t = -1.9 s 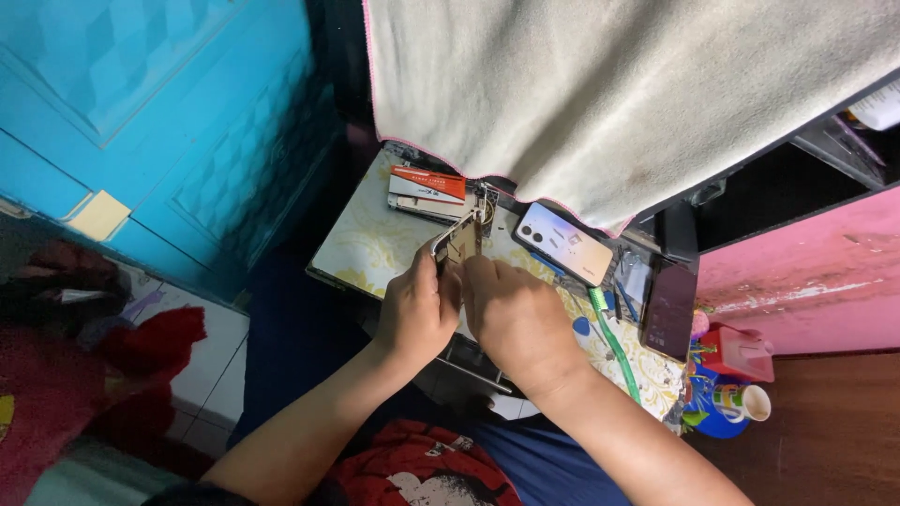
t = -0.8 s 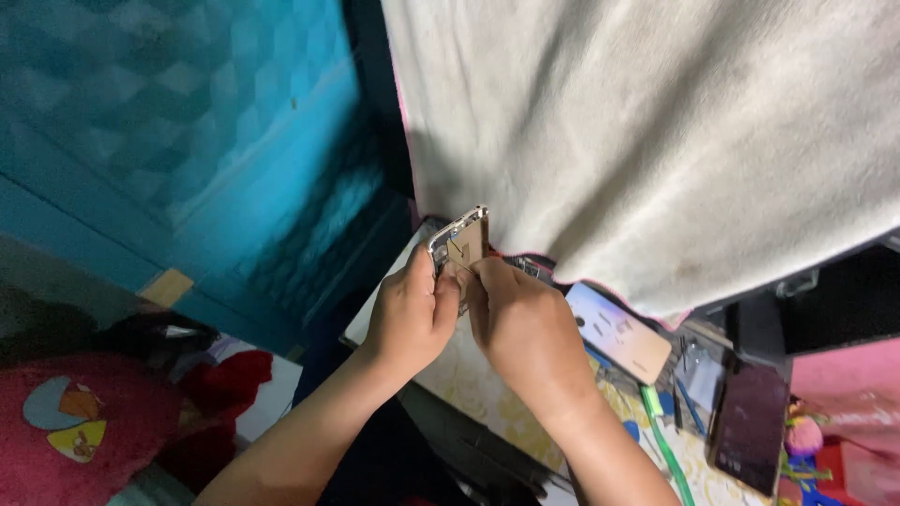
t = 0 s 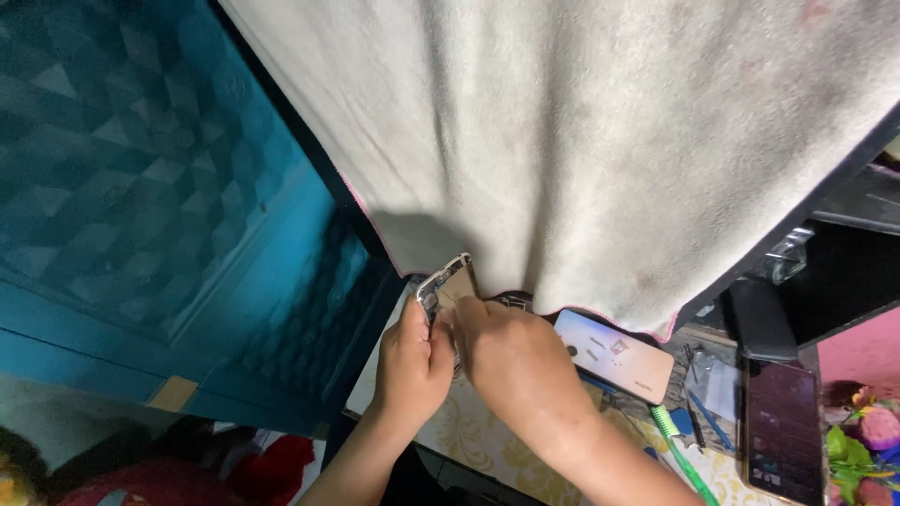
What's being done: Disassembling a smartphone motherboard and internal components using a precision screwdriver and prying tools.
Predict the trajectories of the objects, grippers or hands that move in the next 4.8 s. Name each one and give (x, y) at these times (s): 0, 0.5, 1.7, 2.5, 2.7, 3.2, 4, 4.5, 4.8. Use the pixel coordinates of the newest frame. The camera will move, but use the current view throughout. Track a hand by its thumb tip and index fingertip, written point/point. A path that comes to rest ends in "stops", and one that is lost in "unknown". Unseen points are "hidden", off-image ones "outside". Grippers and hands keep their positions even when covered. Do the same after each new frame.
opened gold smartphone chassis: (450, 292) (454, 297) (446, 330) (445, 336) (444, 333) (443, 310) (473, 310) (470, 303) (470, 300)
black precision screwdriver: hidden hidden (505, 276) (560, 309) (556, 307) (561, 275) (601, 246) (590, 249) (584, 243)
left hand: (441, 322)/(438, 313) (446, 326)/(438, 307) (415, 352)/(427, 291) (424, 354)/(406, 308) (425, 347)/(405, 306) (398, 334)/(381, 301) (445, 365)/(411, 309) (447, 359)/(399, 293) (452, 359)/(400, 288)
right hand: (458, 327)/(475, 336) (474, 339)/(476, 341) (469, 321)/(518, 308) (490, 333)/(551, 334) (485, 334)/(546, 333) (487, 316)/(550, 296) (516, 279)/(581, 273) (512, 275)/(573, 276) (511, 267)/(571, 269)

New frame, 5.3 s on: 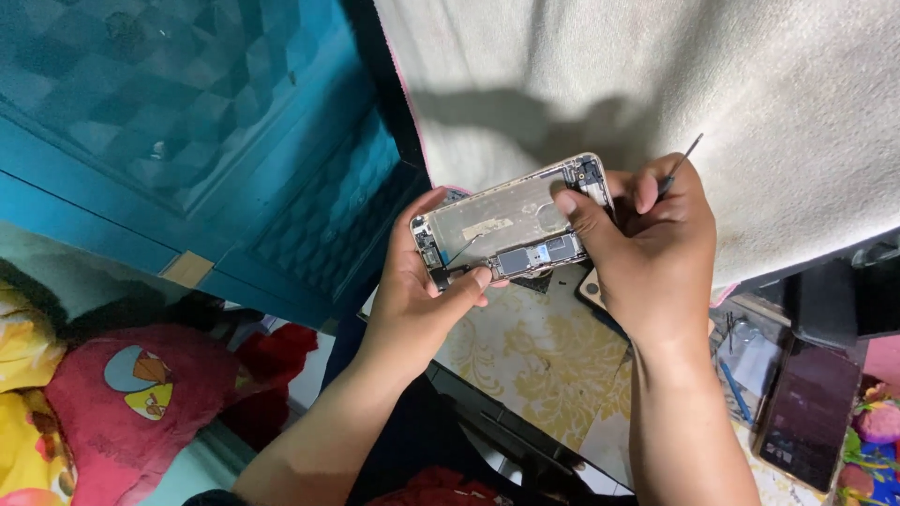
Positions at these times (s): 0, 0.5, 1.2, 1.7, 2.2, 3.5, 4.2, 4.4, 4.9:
opened gold smartphone chassis: (512, 225) (508, 232) (539, 344) (547, 347) stops
black precision screwdriver: (668, 180) (664, 193) (667, 414) (657, 398) stops
left hand: (486, 277)/(449, 198) (483, 291)/(441, 200) (523, 351)/(510, 298) (521, 345)/(510, 307) (505, 383)/(519, 356) (497, 391)/(513, 356) (497, 385)/(512, 362) (498, 384)/(512, 356) (501, 385)/(510, 349)
right hand: (568, 197)/(644, 211) (571, 204)/(646, 223) (651, 396)/(662, 397) (650, 397)/(646, 388) (656, 394)/(654, 386) stops

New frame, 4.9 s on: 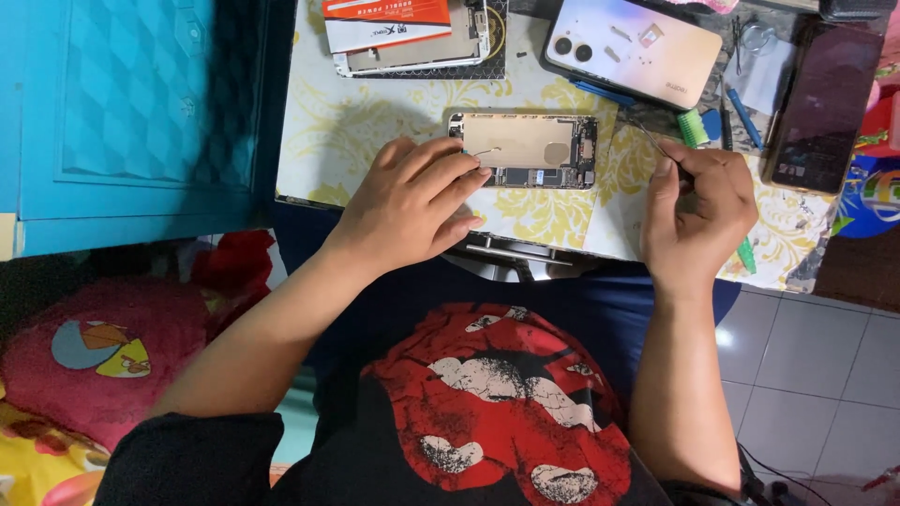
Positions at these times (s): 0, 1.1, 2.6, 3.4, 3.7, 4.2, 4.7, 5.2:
black precision screwdriver: (674, 163) (728, 165) (742, 159) (619, 170) (612, 175) (609, 169) (574, 171) (532, 171)
left hand: (481, 218)/(479, 173) (635, 115)/(644, 70) (650, 121)/(638, 124) (545, 181)/(543, 176) (535, 180)/(537, 177) (540, 184)/(542, 172) (454, 189)/(459, 174) (449, 194)/(475, 191)
right hand: (671, 161)/(663, 146) (707, 173)/(769, 149) (721, 168)/(795, 134) (601, 181)/(693, 137) (596, 182)/(682, 142) (589, 175)/(671, 137) (562, 180)/(618, 141) (521, 180)/(549, 143)

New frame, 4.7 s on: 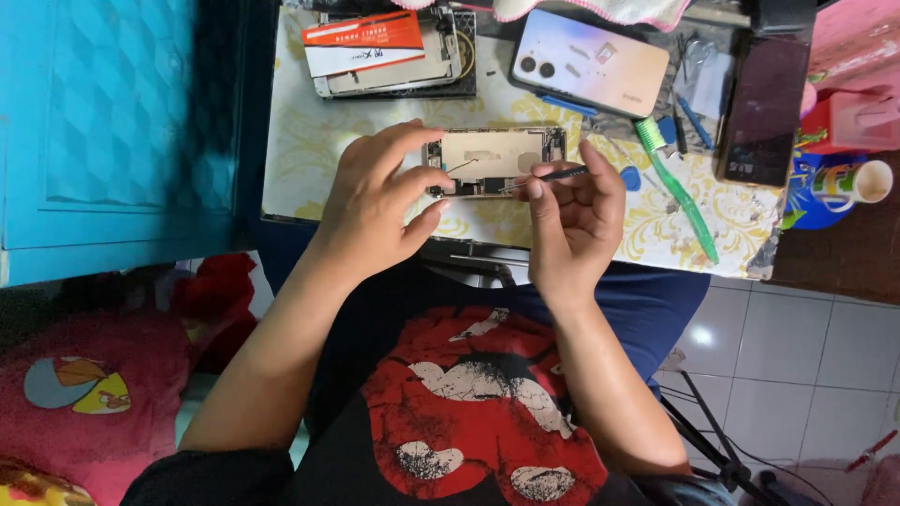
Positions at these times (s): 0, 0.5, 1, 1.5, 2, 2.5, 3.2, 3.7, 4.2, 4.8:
black precision screwdriver: (550, 176) (512, 178) (502, 177) (498, 178) (509, 178) (529, 174) (522, 181) (521, 183) (516, 185) (515, 175)
left hand: (440, 199)/(443, 184) (434, 205)/(459, 201) (439, 206)/(456, 193) (438, 206)/(457, 192) (467, 197)/(451, 187) (485, 193)/(479, 177) (479, 188)/(475, 189) (478, 188)/(474, 188) (476, 188)/(473, 189) (467, 205)/(450, 181)
right hand: (539, 185)/(588, 147) (501, 187)/(525, 152) (494, 187)/(512, 156) (493, 186)/(510, 158) (501, 187)/(527, 155) (522, 182)/(555, 147) (515, 190)/(548, 158) (514, 194)/(546, 163) (509, 194)/(539, 164) (507, 188)/(531, 149)

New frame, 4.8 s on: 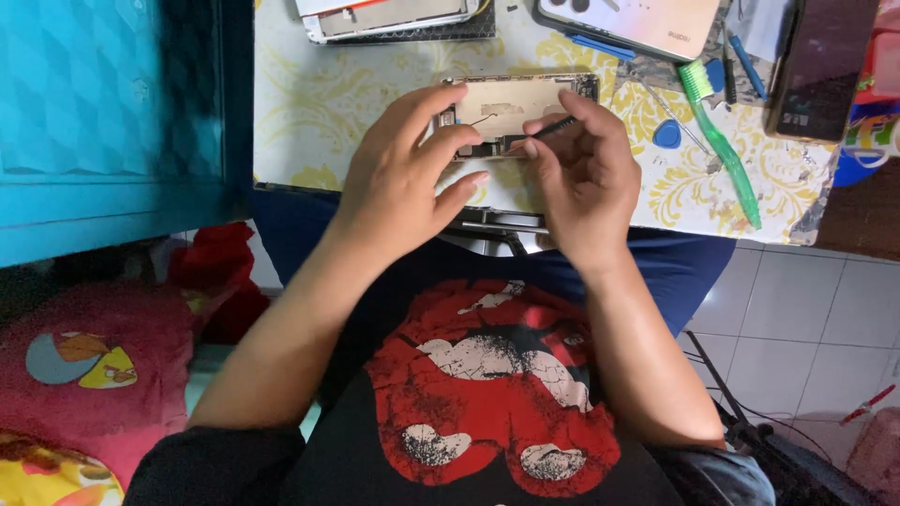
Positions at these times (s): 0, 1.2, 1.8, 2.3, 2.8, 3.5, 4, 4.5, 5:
black precision screwdriver: (544, 132) (530, 128) (529, 129) (531, 129) (531, 129) (531, 127) (527, 131) (514, 141) hidden
left hand: (487, 168)/(468, 141) (468, 158)/(476, 137) stops
right hand: (534, 147)/(566, 100) (520, 140)/(543, 95) (519, 140)/(543, 95) (521, 139)/(545, 93) (522, 137)/(544, 92) (522, 135)/(543, 93) (519, 141)/(541, 100) (516, 147)/(521, 118) (486, 156)/(539, 162)

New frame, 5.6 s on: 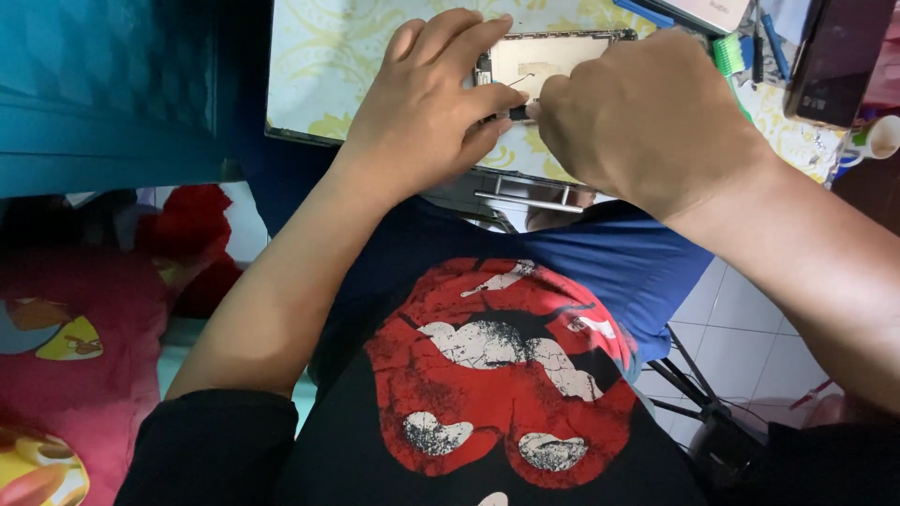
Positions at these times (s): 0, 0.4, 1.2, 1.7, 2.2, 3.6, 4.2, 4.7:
opened gold smartphone chassis: (554, 76) (554, 76) (554, 76) (552, 73) (555, 88) (597, 96) (597, 96) (590, 92)
left hand: (506, 114)/(516, 97) (501, 118)/(517, 97) (503, 121)/(510, 101) (501, 123)/(518, 83) (561, 164)/(499, 143) (622, 178)/(634, 121) stops
right hand: (566, 165)/(605, 153) (549, 100)/(603, 119) (575, 126)/(580, 113) (555, 125)/(569, 109) (675, 102)/(666, 90) (663, 108)/(719, 91) (656, 113)/(710, 94) (678, 104)/(695, 110)

